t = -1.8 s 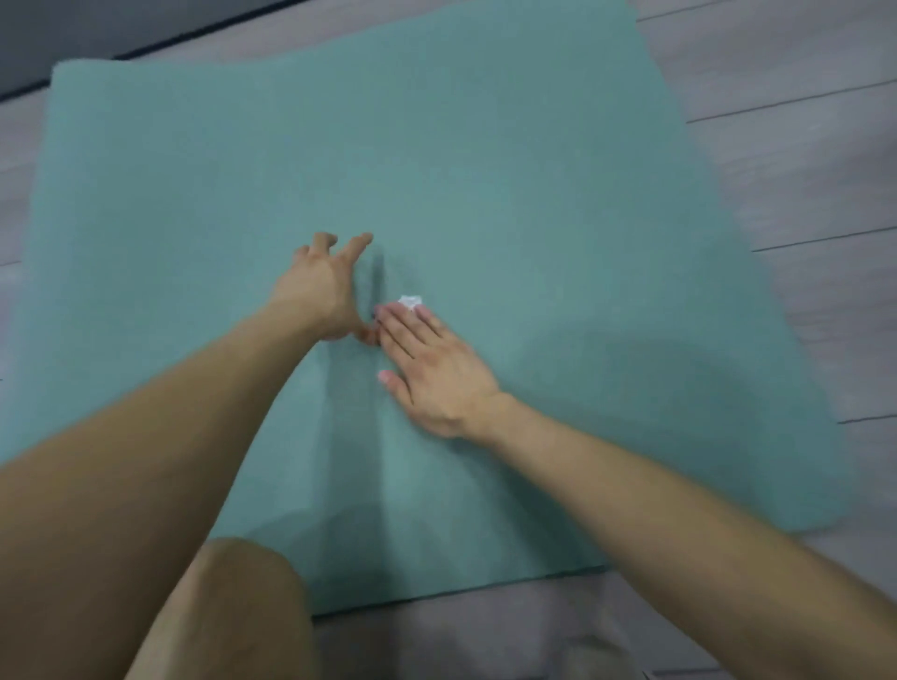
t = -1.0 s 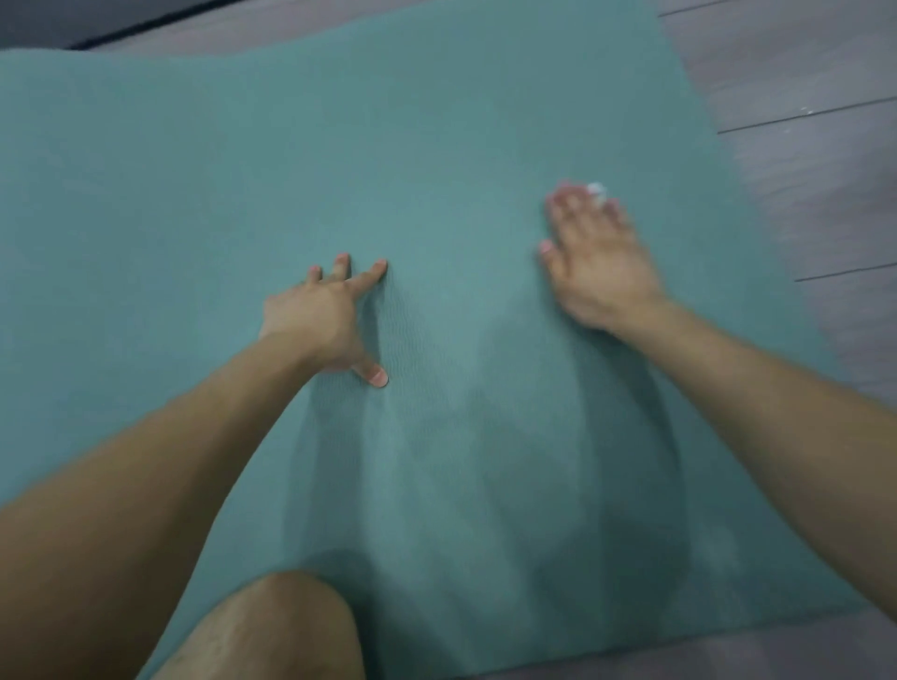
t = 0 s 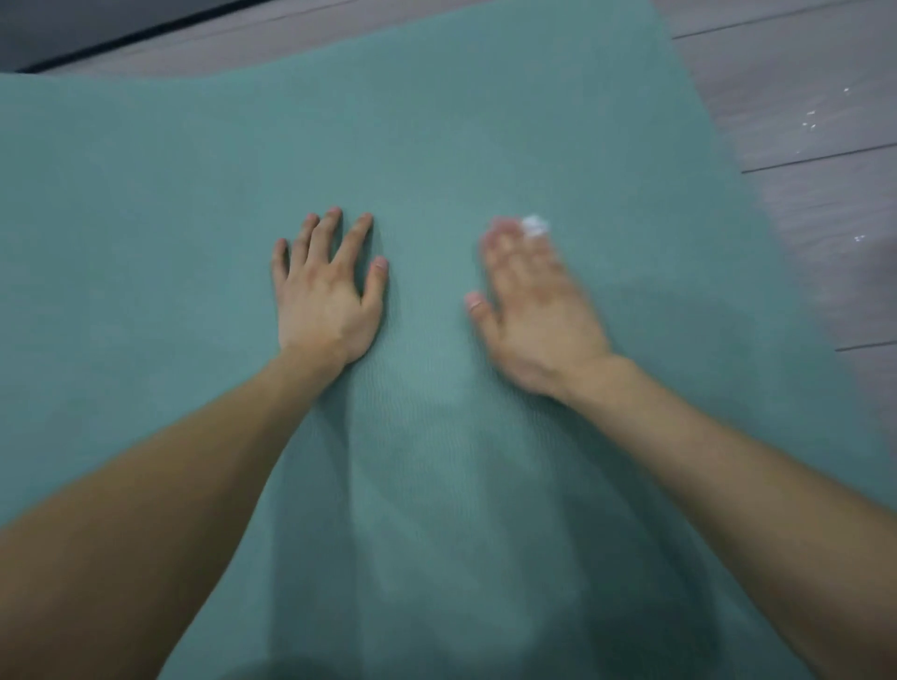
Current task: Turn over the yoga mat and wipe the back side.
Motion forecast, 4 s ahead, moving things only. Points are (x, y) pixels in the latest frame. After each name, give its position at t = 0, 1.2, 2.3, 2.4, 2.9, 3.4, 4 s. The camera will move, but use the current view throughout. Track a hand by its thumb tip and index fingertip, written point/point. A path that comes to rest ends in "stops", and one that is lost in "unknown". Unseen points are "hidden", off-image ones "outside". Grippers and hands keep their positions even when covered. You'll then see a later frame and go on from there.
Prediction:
white tissue paper: (533, 227) (383, 332) (572, 55) (572, 54) (559, 64) (530, 24) (358, 79)
left hand: (376, 258)/(360, 219) (335, 265)/(350, 225) (363, 190)/(331, 161) (362, 191)/(330, 160) (352, 192)/(329, 156) stops
right hand: (470, 292)/(493, 234) (386, 437)/(357, 372) (531, 101)/(538, 66) (532, 100)/(540, 61) (542, 80)/(571, 38) (480, 67)/(508, 32) (363, 134)/(332, 100)

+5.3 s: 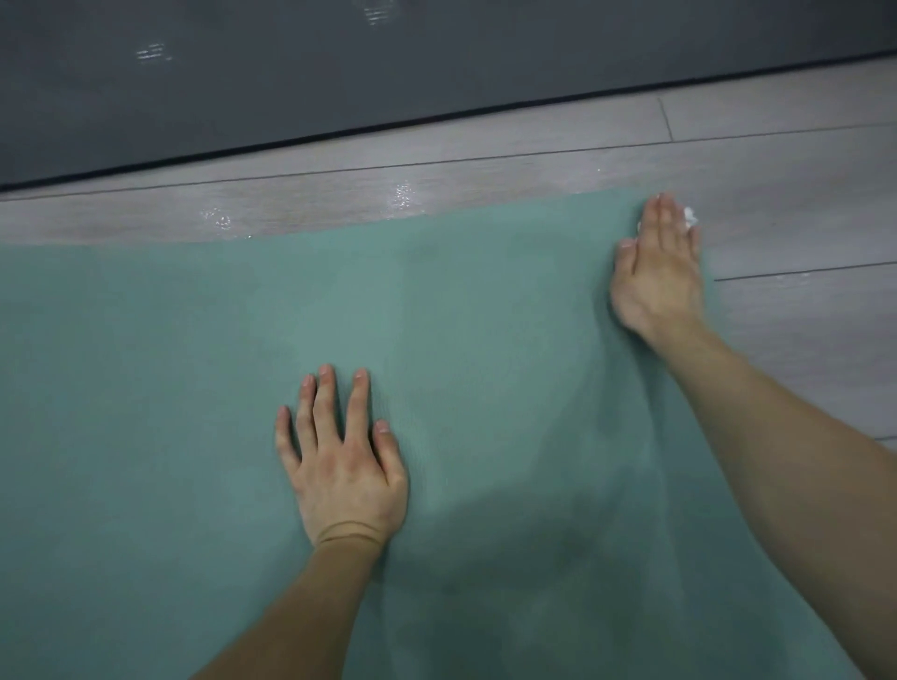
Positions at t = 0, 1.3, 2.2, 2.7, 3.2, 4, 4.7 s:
white tissue paper: (685, 219) (658, 366) (641, 228) (624, 225) (589, 226) (659, 263) (604, 227)
left hand: (376, 422)/(352, 373) (529, 376)/(515, 326) stops
right hand: (633, 240)/(664, 205) (652, 391)/(665, 329) (639, 239)/(665, 204) (622, 237)/(643, 198) (582, 242)/(597, 194) (654, 276)/(680, 238) (595, 245)/(618, 204)

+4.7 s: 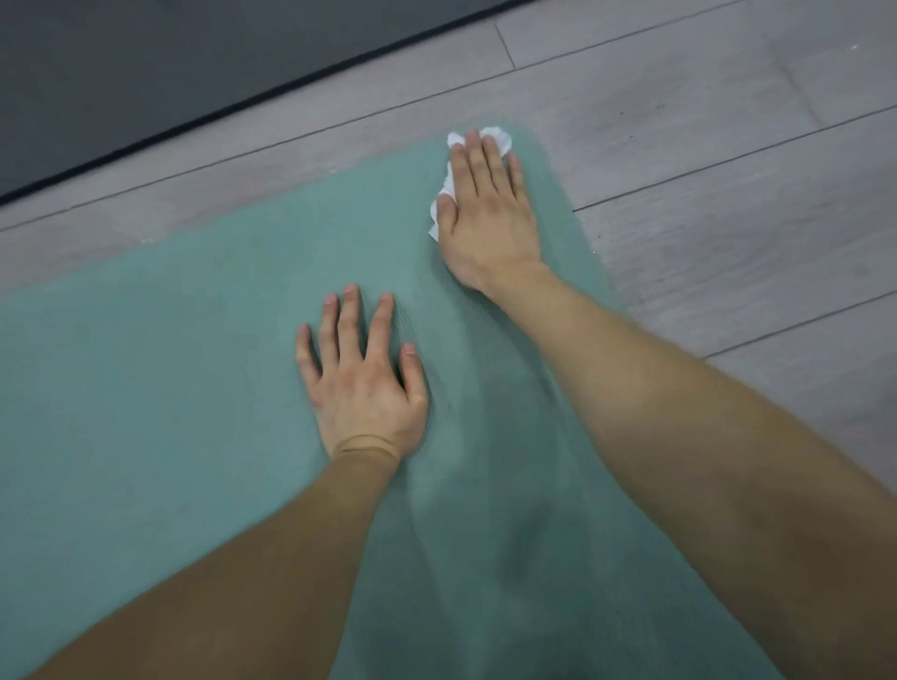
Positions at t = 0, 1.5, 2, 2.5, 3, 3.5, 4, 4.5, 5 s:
white tissue paper: (458, 175) (575, 366) (587, 362) (636, 499) (569, 332) (714, 671) (557, 342) outside (685, 584)
left hand: (403, 345)/(377, 296) (450, 387)/(409, 338) (450, 384)/(411, 335) (511, 511)/(474, 453) (506, 508)/(475, 451) (513, 554)/(479, 491) (502, 556)/(480, 502) (509, 557)/(479, 504) outside/(582, 630)
right hand: (451, 197)/(470, 148) (554, 390)/(584, 329) (572, 385)/(596, 324) (616, 526)/(646, 457) (553, 360)/(581, 301) outside/(729, 628) (541, 371)/(568, 312) outside (670, 621)/(698, 543)

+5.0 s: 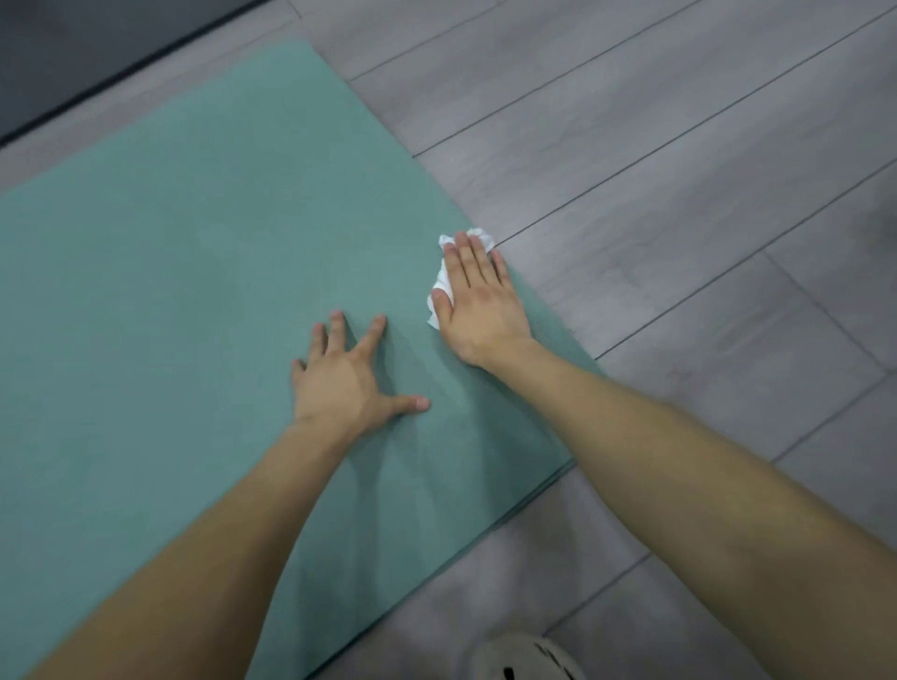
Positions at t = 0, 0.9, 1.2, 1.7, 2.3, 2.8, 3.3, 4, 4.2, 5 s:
white tissue paper: (451, 272) (573, 421) (456, 460) (379, 423) (382, 211) (325, 172) (399, 244) (271, 503) (398, 428) (587, 444)
left hand: (437, 402)/(381, 311) (440, 408)/(387, 315) (409, 433)/(376, 321) (327, 450)/(257, 338) (328, 447)/(255, 333) (328, 445)/(253, 333) (329, 446)/(259, 333) (299, 609)/(229, 505) (300, 613)/(233, 508) (303, 614)/(241, 515)
right hand: (441, 292)/(458, 248) (561, 439)/(583, 385) (462, 492)/(447, 431) (391, 441)/(356, 400) (380, 225)/(374, 186) (318, 191)/(314, 156) (396, 275)/(391, 232) (300, 548)/(264, 505) (414, 446)/(388, 397) (528, 352)/(529, 339)

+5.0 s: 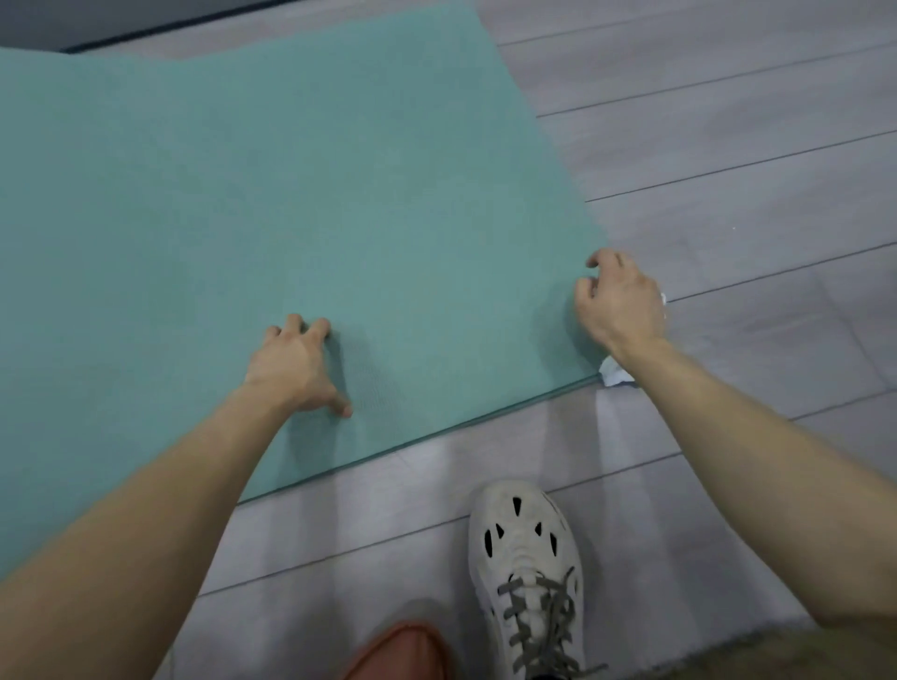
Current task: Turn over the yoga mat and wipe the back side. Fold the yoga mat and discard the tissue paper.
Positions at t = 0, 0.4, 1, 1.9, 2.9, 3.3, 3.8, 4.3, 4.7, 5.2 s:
green yoga mat: (273, 245) (273, 245) (273, 245) (287, 258) (219, 304) (220, 285) stops
white tissue paper: (617, 370) (629, 308) (634, 344) (302, 389) (52, 291) outside (188, 241) outside hidden hidden
left hand: (359, 420)/(327, 339) (416, 375)/(398, 322) (487, 370)/(493, 305) (266, 279)/(263, 272) outside outside (17, 312)/(28, 288) outside unknown
right hand: (592, 280)/(594, 275) (617, 350)/(640, 322) (631, 322)/(647, 318) (268, 368)/(285, 350) outside/(114, 290) outside (128, 217)/(153, 221) outside unknown

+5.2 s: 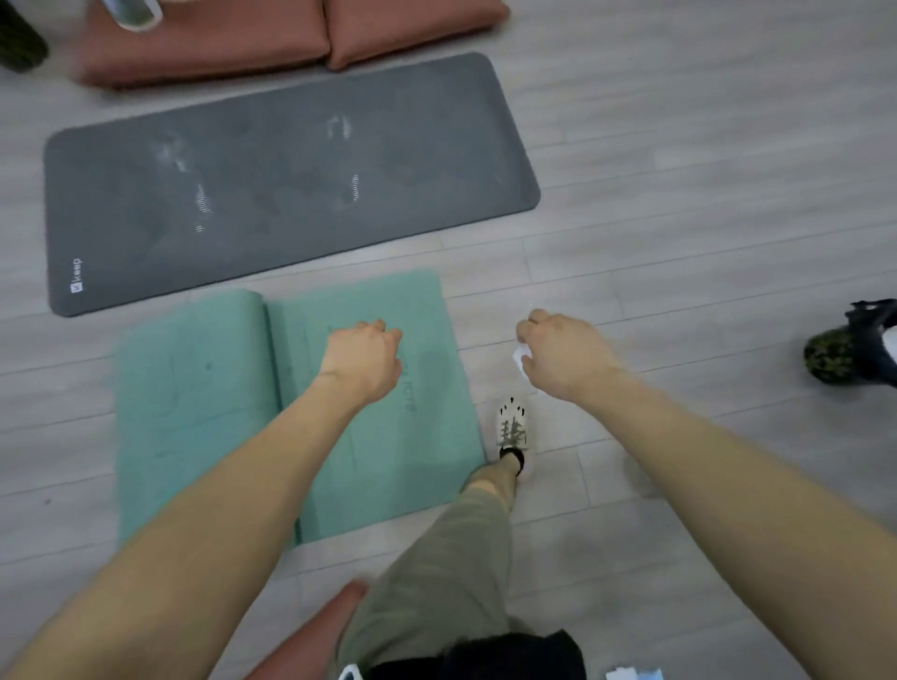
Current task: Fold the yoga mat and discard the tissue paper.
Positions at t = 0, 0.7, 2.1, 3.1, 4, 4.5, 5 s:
green yoga mat: (287, 407) (287, 407) (318, 396) (495, 305) (601, 308) (666, 272) (666, 272)
white tissue paper: (521, 359) hidden hidden hidden hidden (732, 238) outside
left hand: (397, 357)/(388, 343) (424, 338)/(416, 344) (435, 380)/(431, 377) (673, 296)/(652, 292) (688, 316)/(675, 312) (751, 264)/(728, 271) outside
right hand: (523, 352)/(527, 339) (449, 255)/(446, 261) (427, 297)/(425, 298) (625, 185)/(623, 185) (660, 253)/(652, 256) (725, 225)/(722, 233) outside

